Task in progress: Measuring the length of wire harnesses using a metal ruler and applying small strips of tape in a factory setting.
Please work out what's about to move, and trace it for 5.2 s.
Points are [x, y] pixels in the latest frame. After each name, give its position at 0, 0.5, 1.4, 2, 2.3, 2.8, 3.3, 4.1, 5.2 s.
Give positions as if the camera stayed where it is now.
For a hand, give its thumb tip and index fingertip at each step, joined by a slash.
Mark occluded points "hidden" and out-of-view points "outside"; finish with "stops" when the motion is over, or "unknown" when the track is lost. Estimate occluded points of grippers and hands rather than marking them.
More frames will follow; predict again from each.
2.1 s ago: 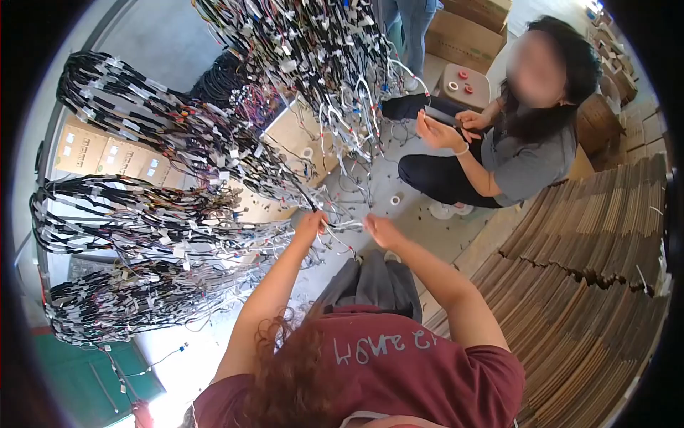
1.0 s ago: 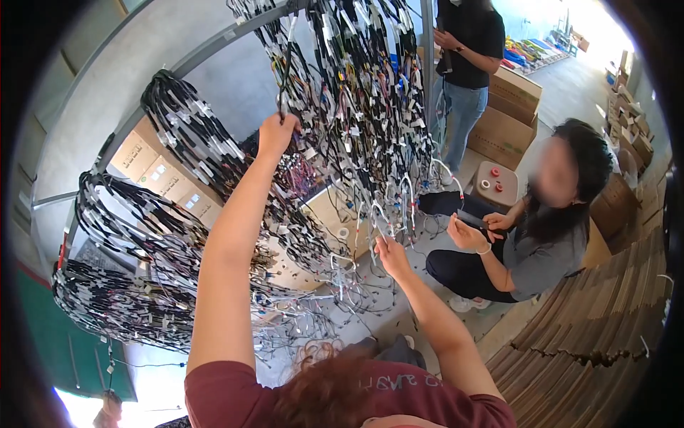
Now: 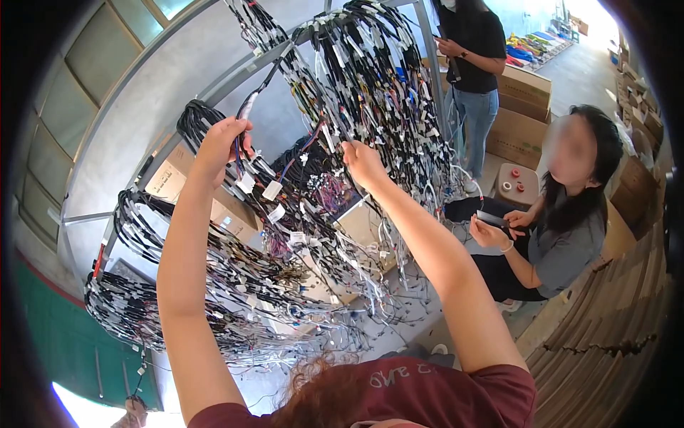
long metal ruler: [347, 150] [342, 190] [364, 227] [381, 230] [378, 230] [397, 226] [462, 330] [429, 382] [341, 252]
black wire harness with white branches: [239, 150] [279, 172] [331, 215] [356, 232] [350, 235] [367, 218] [390, 269] [399, 296] [340, 260]
left hand: [245, 118]/[252, 127] [265, 123]/[272, 135] [308, 122]/[307, 132] [308, 159]/[301, 158] [348, 255]/[369, 253] [374, 259]/[383, 252] [407, 308]/[411, 308] [409, 339]/[422, 338] [351, 294]/[362, 291]
right hand: [346, 143]/[350, 158] [339, 219]/[338, 213] [355, 261]/[356, 262] [360, 263]/[360, 266] [362, 260]/[364, 262] [382, 261]/[380, 259] [462, 345]/[459, 347] [429, 404]/[429, 402] [357, 280]/[356, 286]

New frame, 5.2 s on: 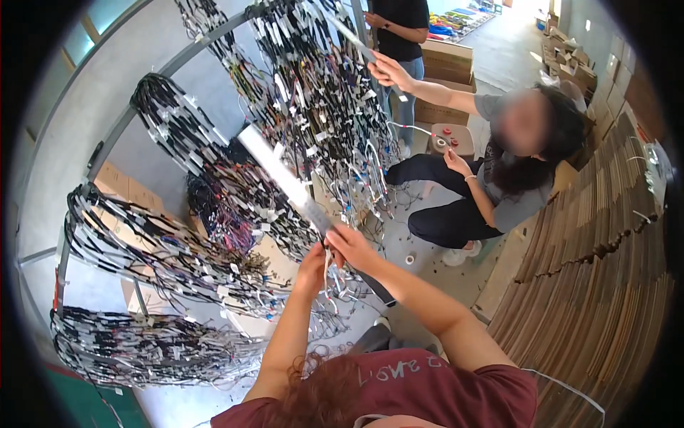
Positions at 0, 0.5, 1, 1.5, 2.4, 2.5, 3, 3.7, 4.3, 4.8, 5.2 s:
long metal ruler: [310, 210] [297, 173] [288, 115] [311, 155] [370, 181] [375, 180] [364, 225] [353, 185] [336, 173] [287, 219] [288, 223]
black wire harness with white branches: [310, 219] [294, 218] [279, 203] [250, 210] [272, 218] [268, 219] [272, 218] [299, 223] [332, 212] [318, 238] [324, 253]
left hand: [328, 251]/[338, 247] [299, 249]/[308, 255] [290, 251]/[293, 254] [265, 260]/[266, 267] [288, 251]/[289, 260] [283, 250]/[282, 260] [287, 253]/[289, 261] [322, 254]/[323, 258] [353, 249]/[349, 251] [350, 254]/[346, 255] [344, 258]/[342, 258]
right hand: [332, 234]/[332, 242] [313, 197]/[309, 191] [292, 119]/[282, 124] [322, 165]/[324, 165] [379, 196]/[373, 206] [384, 190]/[378, 198] [377, 234]/[373, 240] [362, 199]/[363, 206] [343, 181]/[345, 189] [324, 245]/[331, 243] [313, 251]/[314, 248]

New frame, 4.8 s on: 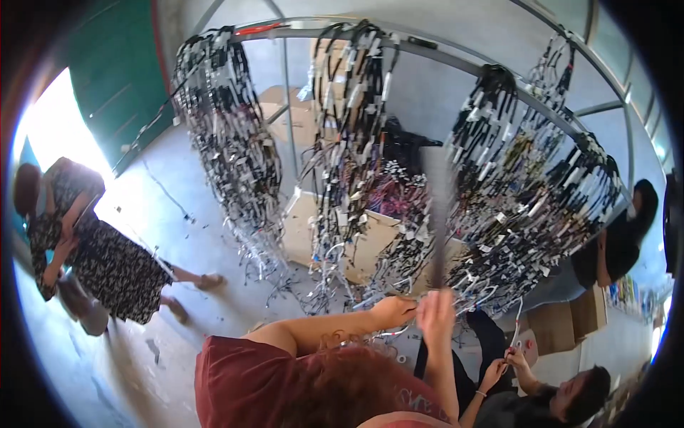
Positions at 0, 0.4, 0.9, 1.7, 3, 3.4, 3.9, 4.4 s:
long metal ruler: [439, 257] [433, 256] [493, 293] [495, 282] [483, 291] [477, 295] [475, 303] [479, 293]
black wire harness with white branches: [419, 280] [405, 289] [451, 307] [456, 309] [460, 304] [457, 305] [457, 310] [459, 301]
left hand: [417, 314]/[413, 310] [408, 309]/[406, 306] [433, 326]/[431, 329] [436, 331]/[431, 333] [434, 339]/[425, 335] [430, 342]/[420, 331] [429, 354]/[424, 330] [434, 340]/[427, 325]
right hand: [431, 298]/[433, 302] [419, 289]/[420, 287] [489, 298]/[481, 297] [495, 283]/[487, 286] [523, 232]/[522, 235] [527, 224]/[532, 225] [526, 223]/[526, 223] [521, 219]/[526, 219]

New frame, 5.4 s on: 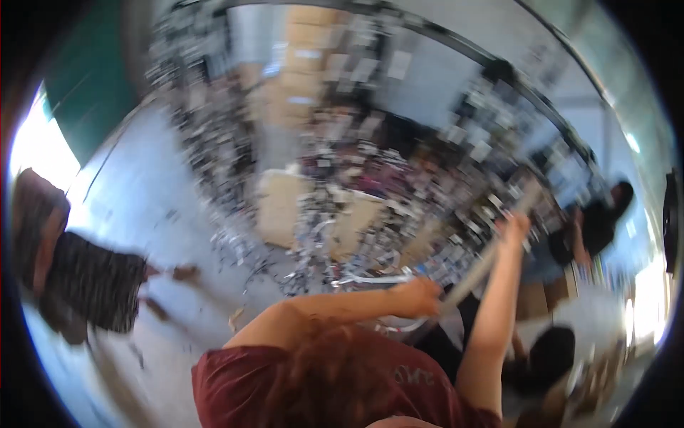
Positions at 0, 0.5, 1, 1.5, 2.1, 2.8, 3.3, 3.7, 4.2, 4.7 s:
long metal ruler: [483, 265] [474, 257] [479, 247] [488, 257] [484, 250] [476, 235] [441, 265] [438, 281] [386, 358] [365, 385]
black wire harness with white branches: [449, 280] [449, 264] [450, 262] [454, 269] [419, 256] [418, 253] [411, 263] [419, 262] [419, 231] [421, 232]
left hand: [431, 313]/[428, 305] [437, 304]/[434, 297] [436, 302]/[433, 294] [432, 296]/[430, 284] [417, 275]/[408, 272] [417, 275]/[409, 272] [399, 279]/[397, 277] [407, 282]/[397, 278] [408, 259]/[398, 256] [409, 259]/[398, 256]
right hand: [512, 209]/[513, 207] [512, 200]/[509, 202] [510, 197]/[505, 196] [522, 210]/[515, 205] [568, 241]/[553, 230] [459, 260]/[443, 271] [435, 297]/[431, 298] [430, 310]/[426, 314] [386, 367]/[384, 372] [362, 391]/[359, 396]

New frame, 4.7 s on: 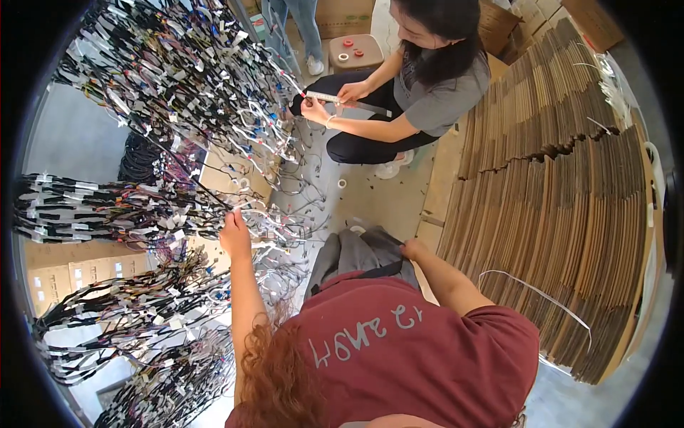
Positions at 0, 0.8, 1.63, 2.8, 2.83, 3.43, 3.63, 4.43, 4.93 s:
long metal ruler: [393, 241] [421, 214] [404, 201] [398, 200] stops
black wire harness with white branches: [208, 193] [224, 183] [227, 185] [230, 181] [229, 182] [232, 180] [231, 180] [228, 183] [226, 186]
left hand: [239, 210]/[237, 218] [258, 191]/[258, 201] [265, 190]/[265, 201] [267, 187]/[267, 198] [267, 187]/[267, 198] [266, 187]/[267, 197] [268, 189]/[268, 197] [265, 192]/[264, 200] [263, 197]/[264, 207]
right hand: [400, 246]/[406, 248] [433, 228]/[435, 229] [419, 209]/[419, 208] [413, 206]/[415, 206] stops

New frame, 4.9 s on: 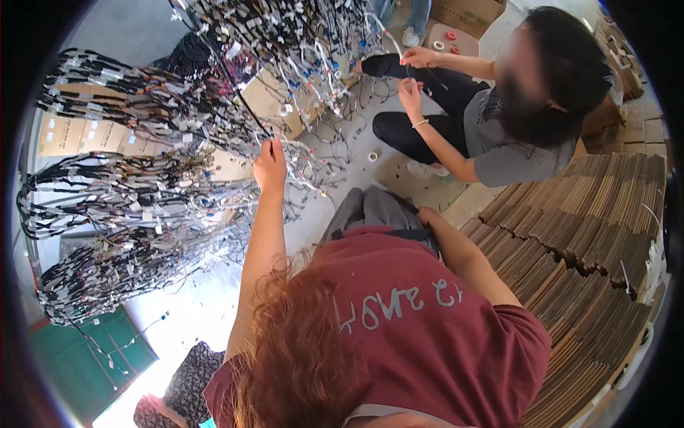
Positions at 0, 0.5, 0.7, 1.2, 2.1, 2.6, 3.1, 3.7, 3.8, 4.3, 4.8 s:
long metal ruler: [406, 204] [383, 176] [361, 172] [363, 185] [388, 183] [390, 183] [394, 197] [405, 212] [405, 212] [404, 209] [402, 202]
black wire harness with white branches: [250, 111] [253, 118] [257, 126] [281, 110] [316, 118] [310, 119] [312, 117] stops
left hand: [278, 139]/[277, 147] [281, 143]/[276, 157] [284, 149]/[282, 166] [300, 168]/[295, 164] [365, 173]/[371, 178] unknown
right hand: [416, 217]/[419, 216] [394, 200]/[396, 187] [367, 198]/[371, 178] [371, 201]/[372, 205] [390, 203]/[388, 198] [394, 205]/[388, 198] [414, 208]/[414, 226] [427, 227]/[428, 244] [427, 227]/[427, 244] [427, 225]/[427, 242] [429, 219]/[431, 237]

